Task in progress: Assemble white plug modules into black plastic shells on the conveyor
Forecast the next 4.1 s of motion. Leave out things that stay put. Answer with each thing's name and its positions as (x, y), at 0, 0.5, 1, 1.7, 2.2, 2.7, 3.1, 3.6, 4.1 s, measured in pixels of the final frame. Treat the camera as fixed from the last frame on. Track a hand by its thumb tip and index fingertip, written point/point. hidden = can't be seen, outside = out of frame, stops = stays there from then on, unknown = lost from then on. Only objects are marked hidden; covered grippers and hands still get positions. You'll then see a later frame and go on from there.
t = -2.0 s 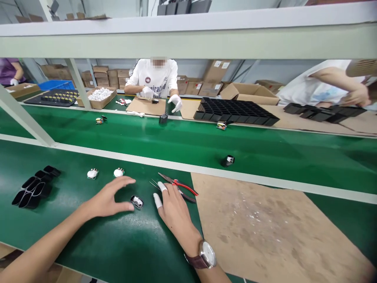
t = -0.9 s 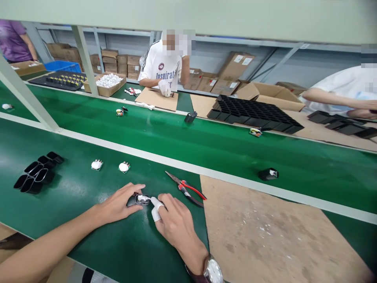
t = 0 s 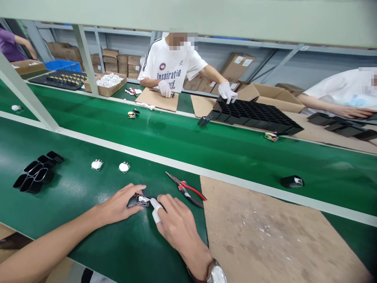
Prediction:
metal tweezers: (151, 200) (151, 200) (160, 190) (165, 186) (169, 185) (171, 194) stops
black shell with white module inside: (142, 201) (143, 202) (145, 200) (150, 186) (116, 136) (119, 141) stops
black plastic shell: hidden hidden hidden hidden hidden (55, 156) (113, 178) (128, 188) (134, 189)
white plug module: (124, 167) (124, 167) (124, 167) (124, 167) (124, 167) (124, 167) (128, 177) (142, 192) (145, 193)
left hand: (140, 206)/(147, 187) (140, 206)/(147, 188) (140, 208)/(146, 201) (137, 177)/(135, 175) (114, 142)/(114, 134) (60, 156)/(62, 148) (114, 186)/(124, 167) (131, 195)/(140, 174) (132, 196)/(137, 174)
right hand: (165, 210)/(159, 218) (163, 209)/(157, 215) (174, 202)/(163, 193) (177, 200)/(166, 186) (172, 197)/(164, 188) (141, 193)/(136, 182) (132, 181)/(123, 175) (148, 201)/(138, 192) (152, 199)/(148, 187)

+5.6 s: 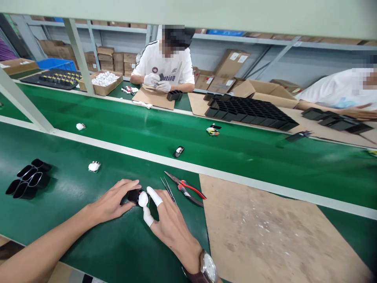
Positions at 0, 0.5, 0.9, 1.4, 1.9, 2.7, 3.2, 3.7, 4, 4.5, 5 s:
metal tweezers: (169, 191) (169, 191) (169, 191) (155, 190) (148, 195) (143, 197) (146, 197) (142, 195) (143, 196) (154, 189) (164, 193)
white plug module: (143, 199) (142, 198) (136, 198) (134, 193) (136, 196) (135, 197) (135, 197) (134, 196) (134, 197) (135, 197) (140, 197)
left hand: (133, 202)/(140, 181) (134, 204)/(140, 182) (134, 205)/(139, 184) (133, 199)/(136, 178) (136, 203)/(138, 179) (136, 203)/(139, 181) (136, 203)/(139, 180) (136, 203)/(139, 180) (136, 203)/(139, 180) (135, 205)/(139, 187) (136, 202)/(137, 190)
right hand: (150, 205)/(146, 187) (149, 206)/(144, 191) (138, 210)/(136, 202) (166, 198)/(158, 192) (160, 203)/(153, 207) (158, 206)/(152, 214) (160, 204)/(153, 208) (156, 205)/(149, 212) (157, 206)/(150, 212) (166, 198)/(157, 194) (151, 208)/(142, 206)

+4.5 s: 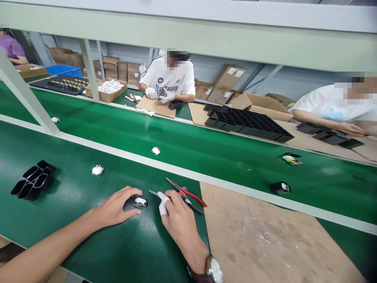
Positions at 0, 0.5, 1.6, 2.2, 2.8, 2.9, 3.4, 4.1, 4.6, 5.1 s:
metal tweezers: (157, 194) (167, 199) (155, 195) (163, 189) (169, 195) stops
black plastic shell: (140, 203) (149, 203) (145, 191) (159, 179) (160, 151) stops
white plug module: (140, 201) (151, 201) hidden (160, 177) (160, 149) stops
black plastic shell: hidden hidden hidden hidden hidden hidden hidden hidden (48, 174) (38, 184)
white plug module: (156, 150) (156, 150) (156, 150) (156, 150) (156, 150) (156, 150) (214, 167) (143, 205) (145, 205) (148, 204)
white plug module: (56, 119) (56, 119) (56, 119) (56, 119) (56, 119) (73, 127) (122, 149) (121, 168) stops
left hand: (138, 210)/(142, 192) (139, 207)/(141, 195) (133, 182)/(134, 181) (142, 174)/(145, 166) (112, 139)/(110, 131) (106, 134)/(101, 129) (125, 151)/(125, 144) (33, 158)/(25, 143) (60, 178)/(51, 163) (44, 189)/(37, 193)
right hand: (169, 203)/(160, 200) (154, 213)/(145, 211) (161, 200)/(157, 190) (164, 202)/(158, 191) (181, 200)/(176, 186) (196, 190)/(193, 178) (210, 165)/(213, 161) (149, 213)/(145, 196) (146, 207)/(141, 196) (151, 214)/(157, 191)

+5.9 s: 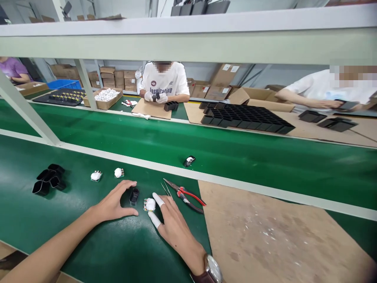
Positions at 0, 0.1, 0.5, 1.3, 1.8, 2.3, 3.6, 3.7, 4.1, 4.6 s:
metal tweezers: (167, 190) (167, 190) (167, 190) (167, 190) (167, 190) (167, 190) (149, 202) (147, 202) stops
black plastic shell: (134, 196) (134, 195) (131, 200) (137, 204) (140, 207) (139, 207) (136, 205) stops
white plug module: (150, 204) (150, 203) (152, 202) (145, 207) (146, 209) (144, 207) (137, 203) stops
left hand: (136, 213)/(137, 183) (135, 210)/(138, 183) (134, 224)/(138, 185) (138, 212)/(145, 196) (140, 214)/(147, 200) (142, 216)/(148, 202) (140, 213)/(141, 203) stops
right hand: (155, 209)/(151, 193) (155, 209)/(150, 195) (157, 207)/(152, 196) (152, 216)/(149, 199) (151, 217)/(144, 202) (142, 220)/(144, 217) (161, 211)/(152, 209) (160, 211)/(150, 210) (161, 212)/(152, 214) (159, 211)/(149, 210)

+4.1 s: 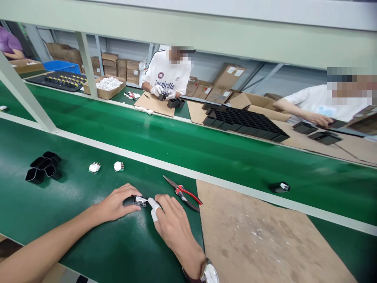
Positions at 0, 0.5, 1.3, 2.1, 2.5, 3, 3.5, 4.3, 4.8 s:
metal tweezers: (148, 200) (147, 199) (160, 192) (167, 194) (170, 196) (161, 195) (167, 198) stops
black plastic shell: (140, 202) (139, 201) (138, 198) (131, 175) (112, 134) (202, 162) stops
white plug module: (141, 200) (140, 200) (139, 198) hidden hidden (204, 160) stops
white plug module: (118, 166) (118, 166) (118, 166) (118, 166) (118, 166) (118, 166) (116, 166) (138, 212) (148, 202)
black plastic shell: hidden hidden hidden hidden hidden hidden (20, 183) (127, 191) (136, 192)
left hand: (139, 207)/(143, 197) (140, 207)/(143, 197) (137, 205)/(139, 209) (139, 182)/(137, 182) (121, 137)/(118, 137) (63, 157)/(57, 145) (30, 180)/(26, 181) (128, 200)/(139, 182) (134, 201)/(140, 179)
right hand: (162, 208)/(152, 209) (160, 207)/(150, 205) (164, 199)/(158, 190) (170, 205)/(161, 191) (172, 203)/(163, 190) (157, 203)/(151, 195) (119, 173)/(115, 165) (143, 217)/(135, 201) (156, 209)/(151, 196)

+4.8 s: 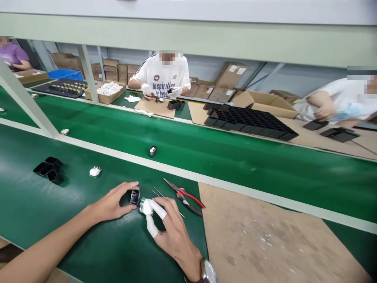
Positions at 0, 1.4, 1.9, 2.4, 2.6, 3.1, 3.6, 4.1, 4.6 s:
metal tweezers: (166, 200) (166, 200) (166, 200) (166, 200) (159, 193) (170, 191) (169, 191) (174, 202) (174, 202)
white plug module: (146, 207) (141, 204) (139, 198) (135, 169) (134, 160) (132, 143) (140, 148) stops
black plastic shell: (134, 197) (135, 204) (138, 200) (137, 199) (137, 196) (130, 144) (140, 150) stops
white plug module with yellow part: (65, 131) (65, 131) (65, 131) (65, 131) (65, 131) (65, 131) (133, 171) (124, 197) (136, 198)
black plastic shell: hidden hidden hidden hidden hidden hidden hidden (44, 173) (105, 186)
left hand: (134, 205)/(139, 182) (136, 212)/(145, 191) (134, 206)/(139, 204) (134, 192)/(133, 194) (133, 188)/(130, 190) (129, 147)/(127, 143) (126, 168)/(130, 156) (58, 179)/(51, 176) (104, 193)/(105, 189)
right hand: (154, 214)/(149, 201) (143, 217)/(141, 209) (150, 211)/(145, 199) (156, 206)/(155, 191) (167, 204)/(158, 193) (175, 202)/(167, 189) (170, 207)/(159, 196) (143, 210)/(138, 197) (138, 206)/(135, 198)

